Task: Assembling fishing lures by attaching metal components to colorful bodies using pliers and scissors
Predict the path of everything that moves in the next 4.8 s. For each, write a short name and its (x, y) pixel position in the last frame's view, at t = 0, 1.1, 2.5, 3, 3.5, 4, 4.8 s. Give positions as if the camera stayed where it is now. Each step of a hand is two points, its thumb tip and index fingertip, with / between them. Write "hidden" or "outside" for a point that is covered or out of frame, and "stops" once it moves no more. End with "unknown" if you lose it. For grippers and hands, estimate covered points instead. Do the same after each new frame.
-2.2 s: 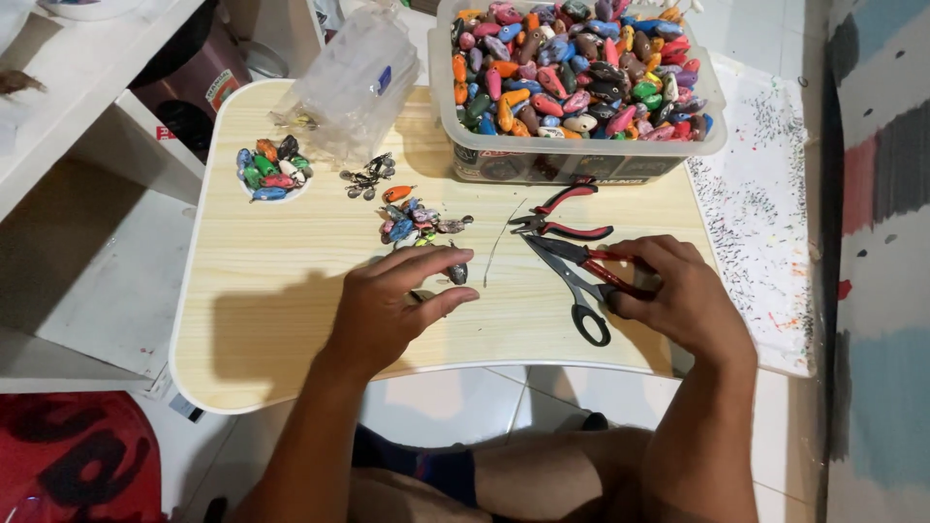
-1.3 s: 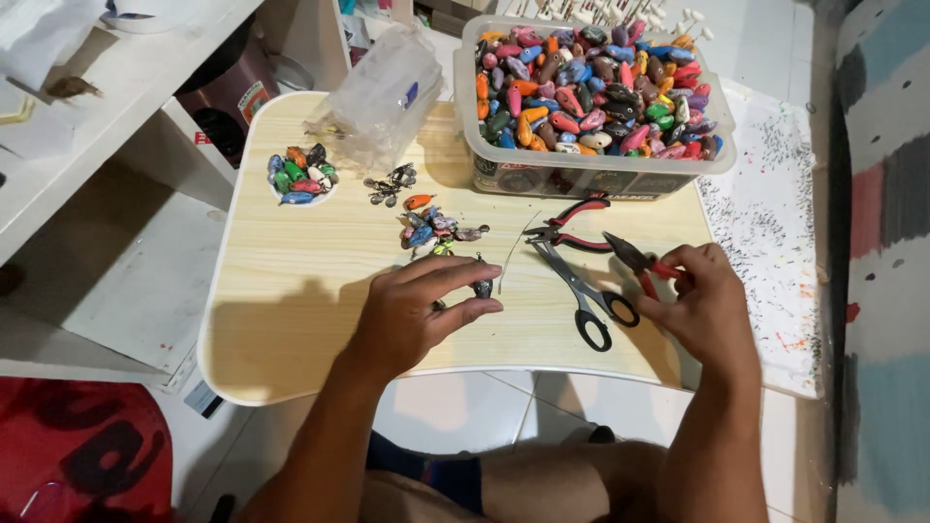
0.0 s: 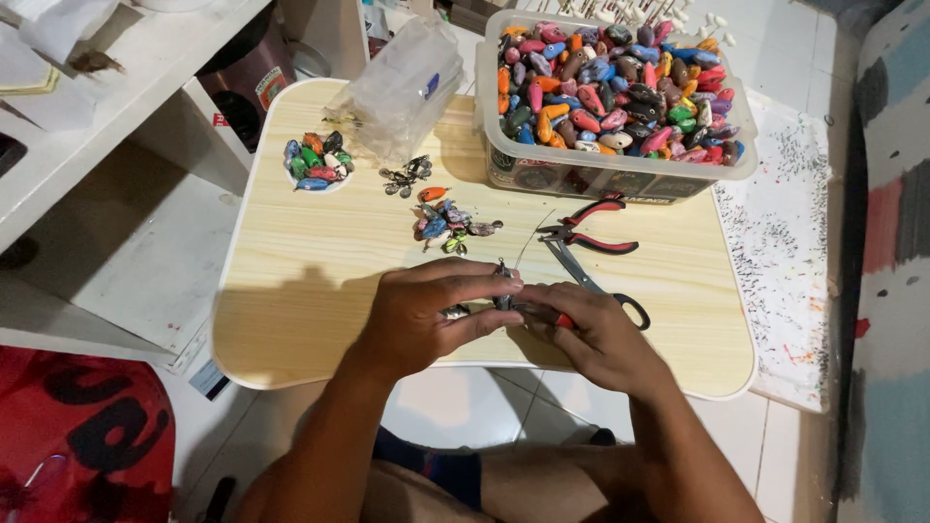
red-handled needle-nose pliers: (558, 318) (536, 283) (565, 223) (564, 224) (564, 257) (560, 258) (568, 232)
dark gray lure body: (503, 291) (486, 290) (499, 202) (483, 206) (511, 232) (509, 238) (488, 217)
left hand: (511, 321)/(513, 288) (490, 320)/(500, 288) (496, 220)/(515, 185) (482, 228)/(495, 192) (506, 247)/(522, 211) (505, 250)/(519, 222) (497, 237)/(504, 200)
right hand: (551, 325)/(518, 293) (509, 296)/(522, 301) (565, 235)/(549, 211) (567, 234)/(549, 213) (529, 235)/(526, 228) (528, 233)/(526, 234) (556, 236)/(546, 216)

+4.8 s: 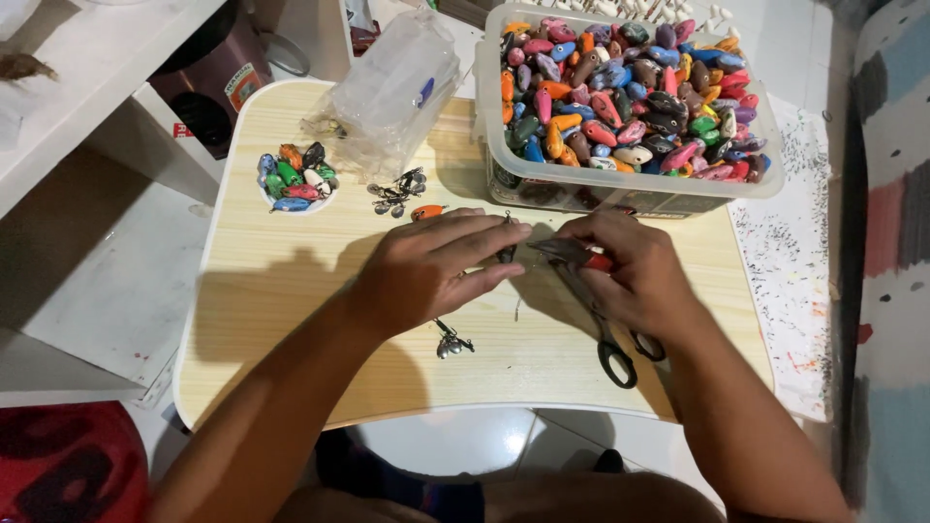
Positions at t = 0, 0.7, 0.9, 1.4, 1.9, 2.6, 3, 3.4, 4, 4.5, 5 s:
red-handled needle-nose pliers: (590, 259) (589, 258) (589, 260) (586, 260) (587, 263) (589, 259) (588, 254) (584, 243) (612, 278) (619, 270) (620, 268)
dark gray lure body: (506, 247) (502, 245) (502, 246) (502, 247) (500, 247) (504, 247) (498, 243) (476, 220) (533, 249) (527, 258) (528, 262)
left hand: (515, 269)/(526, 230) (513, 265)/(517, 234) (511, 265)/(516, 234) (508, 265)/(507, 237) (506, 264)/(506, 237) (510, 265)/(508, 241) (510, 262)/(507, 236) (492, 245)/(493, 203) (521, 261)/(539, 225) (519, 269)/(535, 238) (521, 272)/(535, 247)
right hand: (577, 262)/(565, 239) (593, 267)/(577, 240) (592, 270)/(577, 241) (590, 273)/(576, 241) (586, 269)/(584, 247) (589, 258)/(596, 240) (585, 239)/(593, 232) (589, 254)/(589, 230) (548, 258)/(548, 243) (537, 278)/(544, 249) (539, 281)/(555, 248)

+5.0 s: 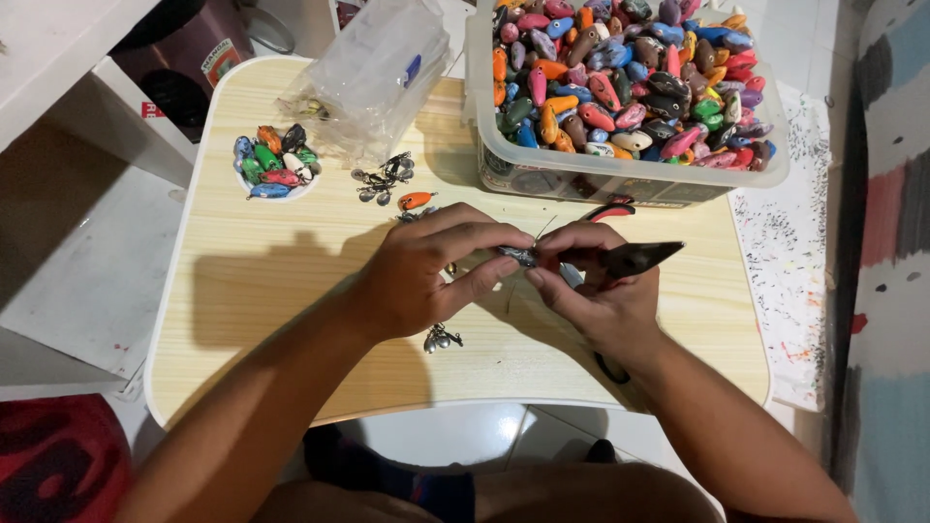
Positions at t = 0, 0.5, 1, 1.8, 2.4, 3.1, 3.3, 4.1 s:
red-handled needle-nose pliers: (613, 263) (612, 268) (607, 270) (595, 248) (570, 262) (574, 259) stops
dark gray lure body: (517, 256) (519, 256) (521, 261) (488, 240) (491, 250) stops
left hand: (510, 267)/(525, 240) (507, 268)/(525, 237) (497, 258)/(521, 234) (496, 257)/(505, 226) (499, 274)/(498, 242) (497, 276)/(489, 251) stops
right hand: (529, 275)/(547, 241) (524, 281)/(544, 252) (523, 287)/(552, 274) (596, 262)/(572, 242) (576, 274)/(549, 251) (570, 263)/(564, 250) (573, 261)/(556, 248) (569, 269)/(575, 246)

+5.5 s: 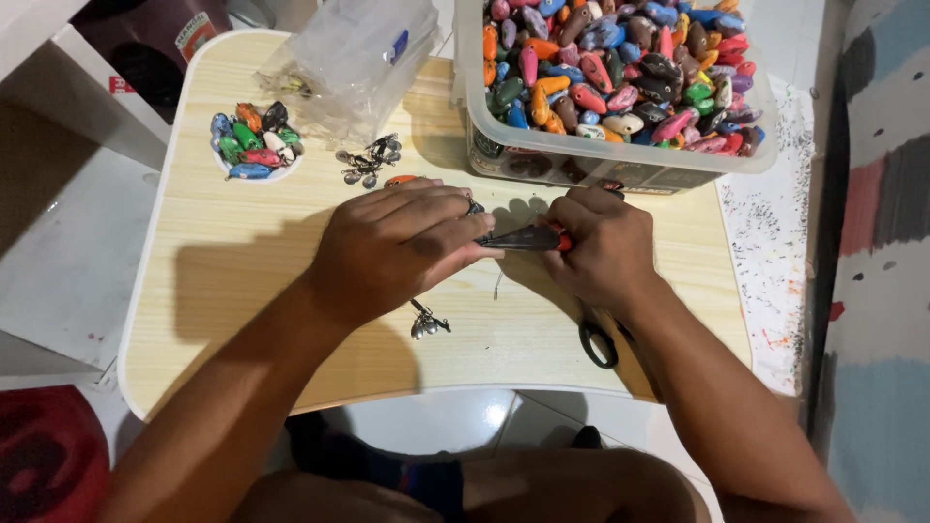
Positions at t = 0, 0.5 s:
red-handled needle-nose pliers: (557, 238) (549, 214)
dark gray lure body: (480, 225) (462, 174)
left hand: (483, 241)/(485, 215) (449, 186)/(464, 155)
right hand: (549, 250)/(554, 231) (558, 240)/(563, 211)

